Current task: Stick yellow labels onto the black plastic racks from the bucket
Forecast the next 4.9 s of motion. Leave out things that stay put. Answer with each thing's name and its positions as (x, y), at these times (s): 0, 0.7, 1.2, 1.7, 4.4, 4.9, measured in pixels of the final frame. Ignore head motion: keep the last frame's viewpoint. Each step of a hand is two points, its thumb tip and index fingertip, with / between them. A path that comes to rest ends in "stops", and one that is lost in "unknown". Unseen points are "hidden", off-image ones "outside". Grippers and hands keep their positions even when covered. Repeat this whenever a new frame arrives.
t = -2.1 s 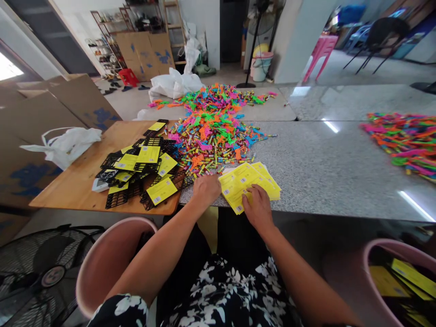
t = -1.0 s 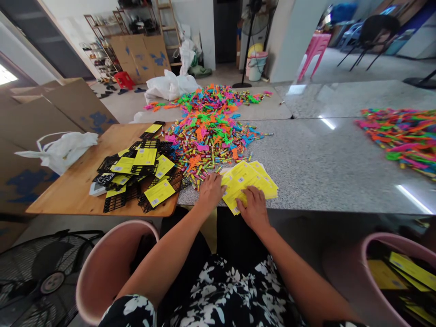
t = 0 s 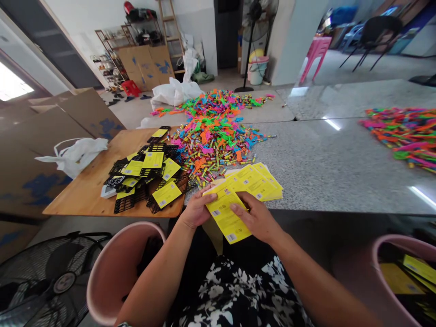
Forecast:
yellow label backing sheet: (228, 211) (233, 212) (238, 217) (238, 214) (238, 194) (238, 194)
yellow sticker label: hidden hidden hidden hidden (144, 219) (169, 198)
black plastic rack: hidden hidden hidden hidden (127, 247) (184, 215)
left hand: (217, 196)/(220, 189) (221, 204)/(215, 200) (227, 209)/(220, 204) (228, 213)/(220, 207) (114, 247)/(142, 230) (164, 202)/(195, 192)
right hand: (231, 204)/(229, 199) (234, 193)/(232, 194) (237, 189)/(236, 194) (238, 191)/(236, 194) (183, 220)/(181, 217) (193, 211)/(186, 206)

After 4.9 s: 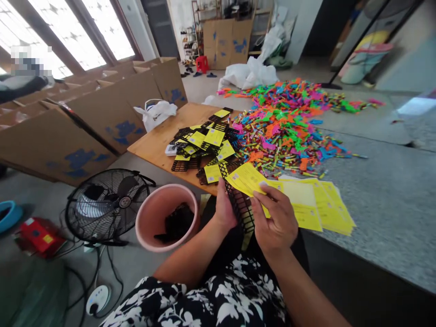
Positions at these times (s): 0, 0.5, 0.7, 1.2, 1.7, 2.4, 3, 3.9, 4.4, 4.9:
yellow label backing sheet: (293, 203) (293, 203) (293, 203) (293, 203) (293, 203) (293, 203) (293, 203) (264, 214) (262, 193) (264, 209)
yellow sticker label: (247, 179) (248, 182) (245, 186) (243, 188) (238, 186) (251, 212) (243, 195) (226, 140) stops
black plastic rack: (237, 198) (241, 196) (241, 196) (241, 191) (238, 189) (251, 210) (244, 197) (226, 141) stops
left hand: (221, 178)/(249, 182) (225, 179)/(251, 179) (225, 178)/(249, 176) (223, 175)/(254, 177) (219, 172)/(249, 175) (259, 206)/(259, 205) (238, 173)/(243, 183) (243, 180)/(247, 183) (261, 193)/(260, 187) (266, 198)/(266, 193)
right hand: (255, 200)/(253, 193) (253, 202)/(251, 195) (250, 204)/(248, 197) (245, 209)/(243, 202) (240, 210)/(238, 207) (258, 200)/(260, 210) (255, 217)/(252, 225) (275, 231)/(269, 227) (276, 205)/(285, 193) (288, 203)/(281, 200)

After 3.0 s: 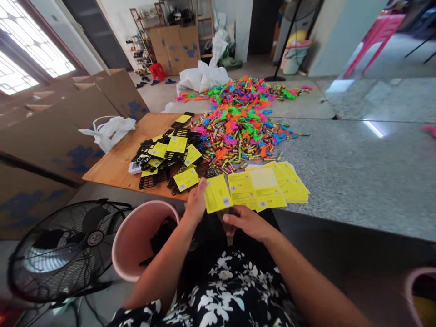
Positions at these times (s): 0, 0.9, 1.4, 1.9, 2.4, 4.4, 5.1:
yellow label backing sheet: (256, 190) (236, 206) (229, 188) (234, 203) (241, 197) (248, 182) (248, 182)
yellow sticker label: (217, 193) (190, 145) stops
black plastic rack: (218, 196) (190, 147) stops
yellow sticker label: hidden hidden hidden hidden (263, 183) (219, 202) (227, 186)
black plastic rack: hidden hidden hidden hidden hidden (141, 230) (203, 193)
left hand: (203, 176)/(212, 183) (208, 181)/(215, 182) (223, 189)/(225, 184) (229, 193)/(231, 187) (230, 183)/(228, 182) (118, 237)/(155, 217) (202, 198)/(206, 185)
right hand: (224, 213)/(225, 221) (244, 220)/(238, 219) (239, 197)/(245, 183) (248, 192)/(243, 190) (272, 184)/(271, 186) (231, 205)/(237, 204) (245, 198)/(246, 196)

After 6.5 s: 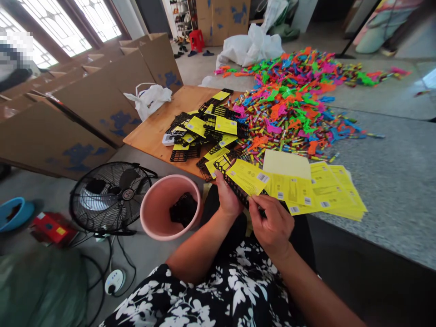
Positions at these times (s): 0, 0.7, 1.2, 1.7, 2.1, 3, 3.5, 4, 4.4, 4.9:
yellow sticker label: (248, 177) (243, 179) (245, 182) (246, 182) (248, 188) (259, 192) (269, 188) (271, 191) (270, 192) (237, 120)
black plastic rack: (236, 182) (240, 182) (244, 183) (246, 184) (250, 194) (261, 197) (274, 198) (276, 199) (276, 199) (237, 122)
left hand: (216, 170)/(237, 159) (216, 168)/(239, 159) (217, 166)/(244, 162) (219, 166)/(244, 162) (225, 164)/(250, 167) (242, 169)/(255, 179) (259, 220)/(269, 188) (249, 199)/(265, 182) (251, 196)/(263, 188) (232, 135)/(229, 142)
right hand: (251, 201)/(251, 198) (246, 202)/(245, 201) (242, 205)/(241, 203) (243, 204)/(242, 203) (252, 196)/(262, 186) (261, 209)/(253, 191) (272, 199)/(262, 195) (274, 200)/(261, 196) (271, 199)/(260, 198) (277, 200)/(280, 183)

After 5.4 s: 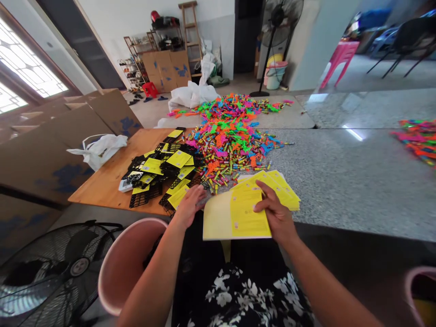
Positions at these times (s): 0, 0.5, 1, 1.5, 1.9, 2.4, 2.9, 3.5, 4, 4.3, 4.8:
yellow label backing sheet: (237, 214) (237, 207) (239, 219) (237, 221) (250, 231) (248, 228) (246, 227) (250, 233) (243, 200) (238, 185) (233, 188)
yellow sticker label: hidden hidden hidden hidden hidden hidden hidden hidden (275, 187) (312, 188) (282, 204)
left hand: (205, 187)/(207, 188) (227, 205)/(229, 201) (234, 219)/(232, 220) (232, 224)/(241, 214) (234, 225)/(238, 219) (234, 224)/(239, 221) (234, 220)/(233, 221) (236, 222)/(240, 224) (222, 197)/(229, 190) (220, 182)/(220, 176) (236, 175)/(233, 173)
right hand: (259, 207)/(255, 214) (269, 193)/(263, 187) (235, 209)/(233, 202) (241, 207)/(241, 200) (244, 206)/(241, 199) (247, 205)/(241, 203) (244, 208)/(239, 204) (248, 204)/(244, 207) (292, 180)/(292, 187) (307, 183)/(304, 188) (288, 190)/(290, 197)

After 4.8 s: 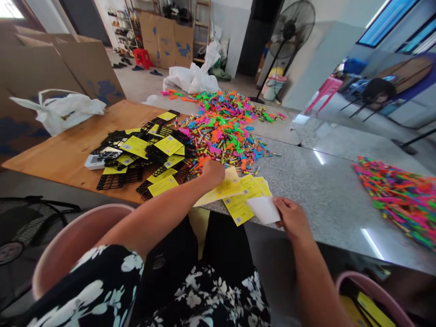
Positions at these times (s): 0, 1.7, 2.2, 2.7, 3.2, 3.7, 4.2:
yellow label backing sheet: (219, 186) (230, 184) stops
yellow sticker label: (264, 210) hidden hidden (203, 218) (195, 198) (200, 199) (195, 203)
black plastic rack: hidden hidden (120, 244) (95, 239) (185, 210) (194, 208) (193, 211)
left hand: (225, 174)/(222, 171) (121, 229)/(120, 229) (125, 246)/(125, 242) (89, 244)/(110, 225) (163, 190)/(196, 194) (176, 193)/(206, 189) (174, 191)/(204, 186)

